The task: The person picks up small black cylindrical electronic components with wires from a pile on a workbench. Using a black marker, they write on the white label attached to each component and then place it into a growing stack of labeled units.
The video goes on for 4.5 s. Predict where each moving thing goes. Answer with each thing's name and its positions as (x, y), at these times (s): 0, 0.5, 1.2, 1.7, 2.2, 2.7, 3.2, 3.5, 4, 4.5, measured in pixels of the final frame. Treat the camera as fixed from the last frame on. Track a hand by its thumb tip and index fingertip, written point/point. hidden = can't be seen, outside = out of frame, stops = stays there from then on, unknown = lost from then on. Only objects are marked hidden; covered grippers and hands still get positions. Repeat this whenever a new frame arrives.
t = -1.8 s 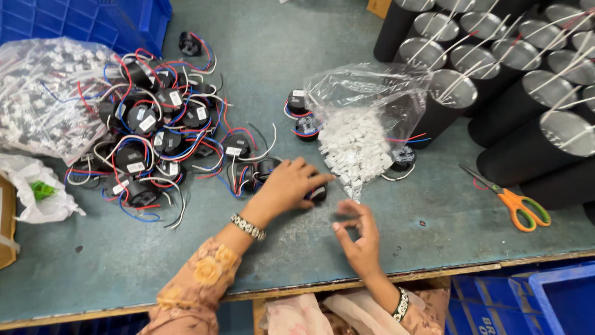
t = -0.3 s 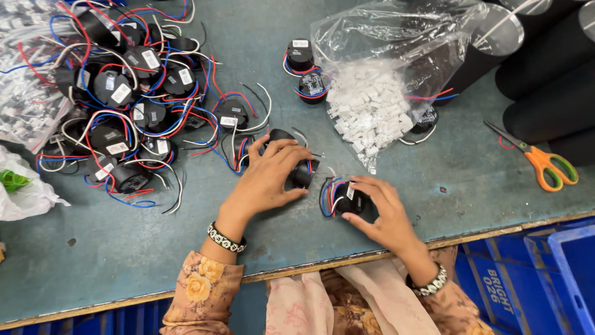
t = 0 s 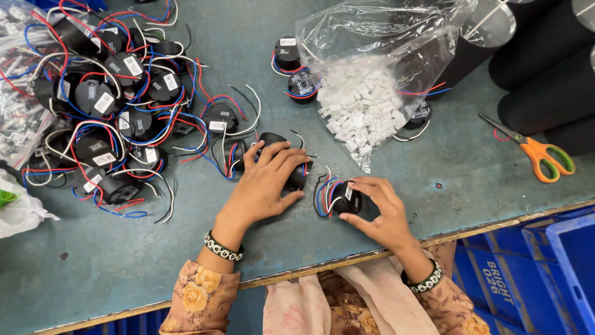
black round component with wires and white label: (346, 198) (352, 203) (355, 198) (388, 200) (363, 214) stops
black marker pen: hidden hidden (209, 177) (241, 170) (307, 163) (375, 237) (374, 270) (479, 212) (415, 257) (422, 256)
left hand: (301, 197)/(307, 159) (292, 199)/(287, 162) (230, 188)/(222, 185) (234, 163)/(220, 149) (308, 174)/(299, 154) (362, 255)/(363, 239) (368, 276)/(371, 264) (365, 254)/(365, 238) (378, 278)/(367, 266) (377, 271)/(368, 272)
right hand: (341, 214)/(352, 183) (340, 215)/(348, 186) (348, 212)/(358, 183) (411, 193)/(388, 175) (354, 236)/(372, 193) (381, 243)/(376, 220) (387, 250)/(383, 242) (445, 218)/(442, 212) (386, 249)/(380, 258) (400, 243)/(389, 257)

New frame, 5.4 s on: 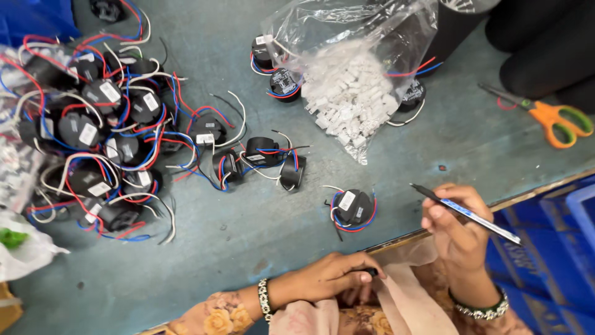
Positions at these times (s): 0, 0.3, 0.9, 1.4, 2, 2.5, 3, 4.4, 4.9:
black round component with wires and white label: (353, 207) (353, 207) (349, 223) (351, 227) (319, 196) (345, 224) stops
black marker pen: (465, 213) (457, 192) (415, 227) (413, 236) (431, 214) (432, 212) (407, 246) (415, 203) (393, 225)
black marker cap: (368, 272) (330, 257) hidden hidden hidden hidden hidden hidden hidden
left hand: (364, 277)/(372, 279) (348, 271)/(346, 261) (351, 246)/(346, 204) (353, 247)/(348, 205) (296, 181)/(329, 188) (344, 248)/(349, 205) (345, 247)/(348, 205) (326, 208)/(333, 198) (334, 243)/(341, 203)
right hand: (437, 213)/(442, 201) (449, 196)/(447, 192) (376, 214)/(380, 212) (373, 218)/(383, 216) (404, 204)/(405, 201) (409, 194)/(410, 194) (365, 226)/(376, 228) (384, 202)/(381, 197) (361, 222)/(361, 220)

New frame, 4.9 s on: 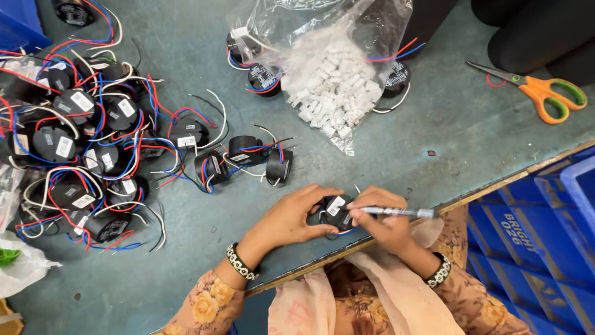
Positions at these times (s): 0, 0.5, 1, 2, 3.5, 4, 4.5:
black round component with wires and white label: (338, 211) (339, 212) (335, 217) (314, 212) (320, 217) (318, 215) (316, 215)
black marker pen: (390, 211) (390, 219) (385, 222) (395, 218) (396, 214) stops
left hand: (331, 234)/(337, 192) (337, 234)/(337, 194) (336, 236)/(336, 197) (304, 202)/(316, 191) (319, 226)/(321, 191) (309, 211)/(320, 193) (301, 206)/(316, 191)

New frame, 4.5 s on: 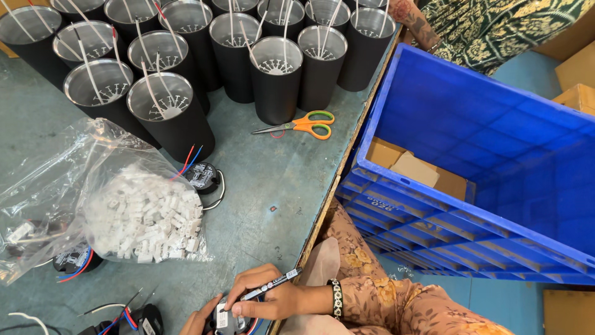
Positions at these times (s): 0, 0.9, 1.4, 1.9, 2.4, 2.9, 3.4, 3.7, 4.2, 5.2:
black round component with wires and white label: (231, 318) (232, 317) (226, 317) (218, 317) (219, 321) (216, 320) (226, 314) (219, 313) (214, 317) (226, 306)
black marker pen: (265, 288) (267, 286) (264, 285) (265, 286) (275, 269) (278, 282) (280, 287) (289, 327) (282, 327) outside
right hand: (237, 310)/(232, 305) (239, 310)/(234, 306) (236, 306)/(231, 307) (231, 308)/(226, 301) (249, 292)/(246, 287) (249, 304)/(243, 299) (250, 293)/(241, 297) (256, 325)/(252, 318) (252, 319)/(249, 320) (249, 334)/(244, 327)

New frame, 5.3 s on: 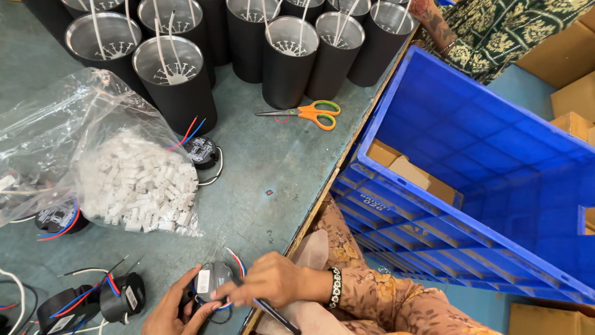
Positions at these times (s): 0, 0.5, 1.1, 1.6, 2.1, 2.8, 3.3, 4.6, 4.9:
black round component with wires and white label: (213, 282) (212, 285) (211, 291) (206, 309) (212, 298) (229, 274) (228, 288) (214, 312) (212, 312)
black marker pen: (268, 309) (261, 291) (268, 251) (255, 299) (257, 289) (251, 302) (259, 311) stops
left hand: (215, 305)/(196, 269) (220, 303)/(198, 268) (217, 315)/(198, 274) (220, 330)/(198, 291) (220, 326)/(192, 291) (216, 302)/(215, 299) (138, 322)/(130, 319) outside/(204, 297) outside/(203, 298)
right hand: (238, 303)/(235, 297) (235, 284)/(237, 280) (238, 258)/(237, 253) (214, 305)/(220, 303) (216, 289)/(210, 259) (220, 304)/(224, 252) (233, 313)/(216, 272) (224, 316)/(232, 309) (221, 316)/(229, 310)

